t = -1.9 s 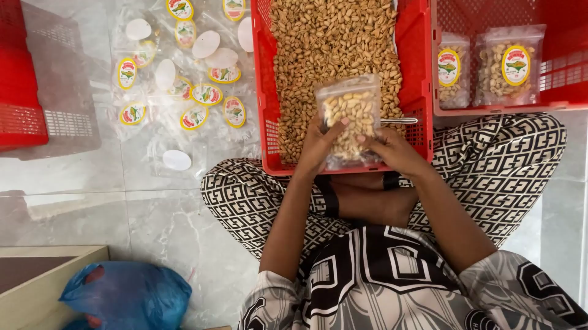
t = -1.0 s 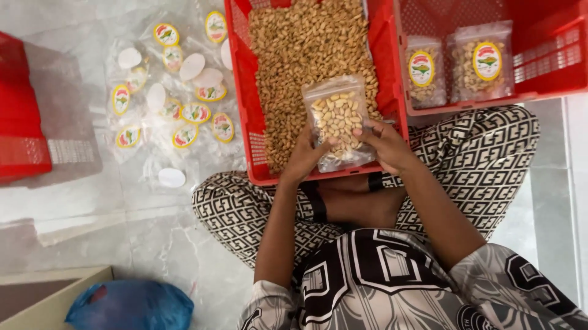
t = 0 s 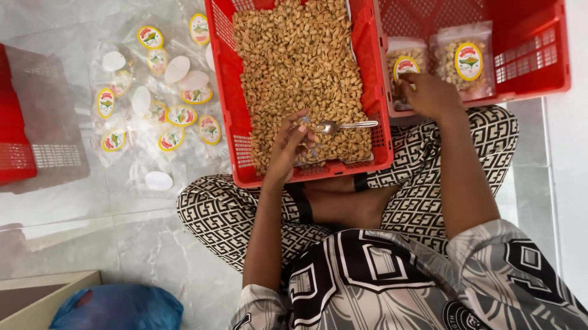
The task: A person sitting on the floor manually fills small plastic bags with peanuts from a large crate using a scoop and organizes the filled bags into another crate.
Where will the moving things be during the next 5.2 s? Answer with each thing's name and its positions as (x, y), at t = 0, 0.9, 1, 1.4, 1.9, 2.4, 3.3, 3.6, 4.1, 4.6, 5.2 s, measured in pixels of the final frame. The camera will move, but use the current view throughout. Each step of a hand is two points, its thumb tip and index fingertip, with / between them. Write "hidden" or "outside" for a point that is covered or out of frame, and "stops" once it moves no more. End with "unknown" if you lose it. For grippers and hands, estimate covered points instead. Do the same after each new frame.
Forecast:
filled peanut bag with yellow label: (406, 72) (404, 77) (404, 74) (409, 50) (393, 15) stops
filled peanut bag with yellow label: (463, 62) (463, 62) (463, 62) (463, 62) (463, 62) (459, 65) outside (442, 4) outside stops
left hand: (302, 127)/(305, 112) (289, 125)/(294, 117) (280, 131)/(283, 123) (177, 212)/(182, 207) (188, 209)/(195, 206) (188, 208)/(194, 204) (188, 212)/(194, 205) (187, 212)/(193, 206) (189, 212)/(195, 207) stops
right hand: (399, 85)/(397, 83) (404, 88)/(430, 42) (405, 95)/(432, 53) (429, 48)/(430, 43) (407, 40)/(409, 24) (455, 57)/(485, 35) outside (462, 16)/(454, 13) (473, 4)/outside (406, 76)/(425, 46) (411, 80)/(419, 54)

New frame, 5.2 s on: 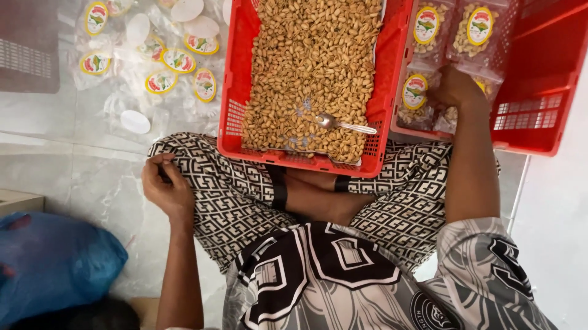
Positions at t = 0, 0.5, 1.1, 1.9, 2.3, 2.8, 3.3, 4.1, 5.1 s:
filled peanut bag with yellow label: (477, 27) (477, 27) (475, 27) (467, 35) stops
clear zip bag with oval label: (187, 8) (187, 8) (187, 8) (187, 8) (187, 8) (187, 8) (187, 8) (187, 8) (192, 37)
left hand: (161, 160)/(173, 161) (163, 163)/(170, 159) (161, 160)/(168, 156) (160, 155)/(168, 153) (203, 118)/(199, 110) (234, 104)/(208, 63) (222, 99)/(208, 65) (225, 77)/(213, 62) (198, 48)/(198, 45)
right hand: (422, 98)/(438, 75) (438, 62)/(453, 41) (449, 57)/(451, 37) (320, 140)/(318, 134) (301, 159)/(304, 150) (302, 162)/(308, 153) stops

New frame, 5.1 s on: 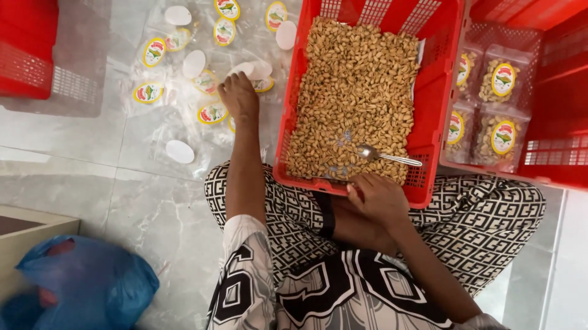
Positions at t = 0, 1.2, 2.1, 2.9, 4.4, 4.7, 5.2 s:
clear zip bag with oval label: (241, 72) (386, 146) (375, 143) (365, 144) (367, 151) (369, 149) (357, 144)
left hand: (244, 81)/(243, 78) (352, 140)/(366, 135) (342, 136)/(356, 132) (373, 168)/(363, 113) (371, 164)/(372, 127) (371, 165)/(368, 124) (363, 156)/(351, 126)
right hand: (348, 188)/(354, 181) (428, 139)/(425, 130) (406, 145)/(413, 135) (370, 161)/(374, 157) (365, 168)/(364, 163) (362, 174)/(361, 161) (398, 152)/(388, 142)

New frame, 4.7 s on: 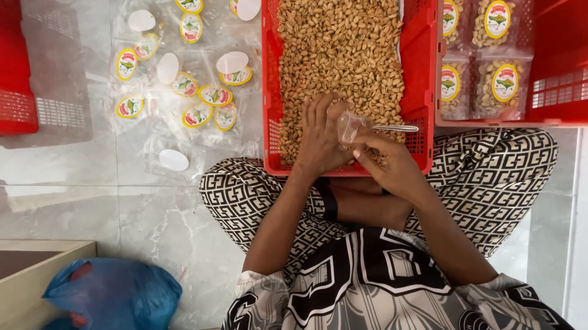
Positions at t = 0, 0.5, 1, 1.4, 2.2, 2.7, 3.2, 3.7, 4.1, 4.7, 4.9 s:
clear zip bag with oval label: (352, 128) (341, 124) (304, 112) (293, 108) (302, 108) (328, 114) (323, 110) (297, 111) (307, 113) (309, 113) (316, 115)
metal spoon: (389, 127) (389, 127) (368, 130) (364, 137) (350, 157) (363, 136) (394, 122) (366, 134) (342, 156) (383, 131) (380, 131)
left hand: (363, 142)/(351, 101) (353, 134)/(333, 106) (331, 122)/(284, 88) (320, 114)/(271, 83) (327, 118)/(281, 86) (346, 128)/(321, 92) (339, 119)/(309, 89) (330, 120)/(272, 88) (341, 126)/(286, 89) (337, 124)/(291, 90) (342, 129)/(298, 91)
right hand: (352, 154)/(349, 141) (387, 124)/(375, 115) (390, 137)/(385, 135) (353, 138)/(335, 129) (383, 146)/(369, 141) (393, 126)/(378, 112) (427, 126)/(410, 109) (393, 151)/(379, 133) (366, 155)/(349, 150) (408, 128)/(391, 117) (405, 124)/(388, 112)

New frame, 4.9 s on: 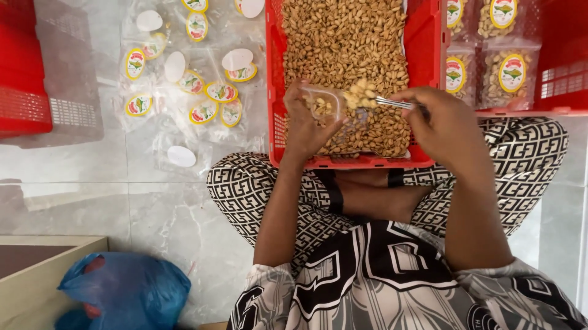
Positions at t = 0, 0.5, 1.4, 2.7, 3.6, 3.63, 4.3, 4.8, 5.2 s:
clear zip bag with oval label: (321, 105) (325, 112) (345, 109) (323, 102) (317, 102) (317, 102) (310, 98) (328, 95) (350, 105)
metal spoon: (382, 101) (361, 133) (372, 110) hidden (358, 134) (358, 134) (361, 128) (388, 97) (422, 71)
left hand: (347, 119)/(302, 82) (346, 121)/(310, 89) (368, 143)/(327, 84) (335, 113)/(294, 84) (330, 108)/(288, 83) (330, 108)/(287, 83) (332, 114)/(279, 84) (337, 108)/(306, 78) (346, 132)/(323, 96)
right hand: (410, 111)/(393, 100) (357, 134)/(346, 118) (378, 110)/(369, 104) (404, 107)/(408, 105) (364, 129)/(352, 131) (364, 129)/(352, 131) (375, 123)/(362, 121) (426, 92)/(410, 93) (469, 73)/(455, 75)

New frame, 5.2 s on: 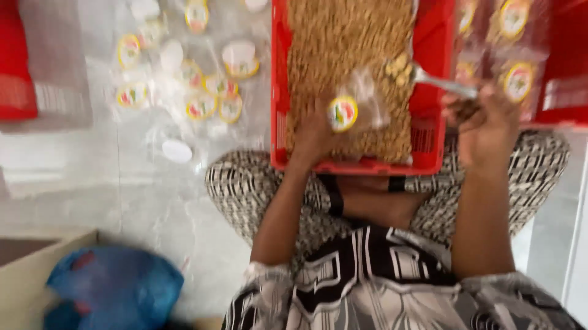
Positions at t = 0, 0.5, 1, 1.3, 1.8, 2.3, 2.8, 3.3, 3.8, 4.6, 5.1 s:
clear zip bag with oval label: (354, 107) (354, 109) (352, 106) (355, 104) (356, 109) (355, 110) (357, 111) (355, 109) (362, 116) (373, 112) (367, 107)
metal spoon: (435, 81) (413, 93) (418, 80) (425, 85) (431, 87) (433, 94) (423, 100) (436, 100) (400, 121) (447, 104) (436, 116)
left hand: (348, 135)/(327, 97) (343, 134)/(325, 92) (347, 129)/(327, 92) (348, 131)/(326, 92) (351, 129)/(331, 91) (349, 130)/(329, 94) (348, 132)/(329, 91) (345, 131)/(331, 92) (363, 128)/(342, 87) (354, 132)/(344, 99) (349, 134)/(342, 105)
right hand: (484, 86)/(468, 87) (450, 88)/(432, 91) (468, 78)/(450, 77) (465, 82)/(447, 84) (478, 82)/(458, 82) (476, 90)/(456, 89) (459, 96)/(439, 95) (482, 97)/(460, 97) (411, 121)/(392, 113) (504, 101)/(487, 104) (494, 109)/(474, 109)

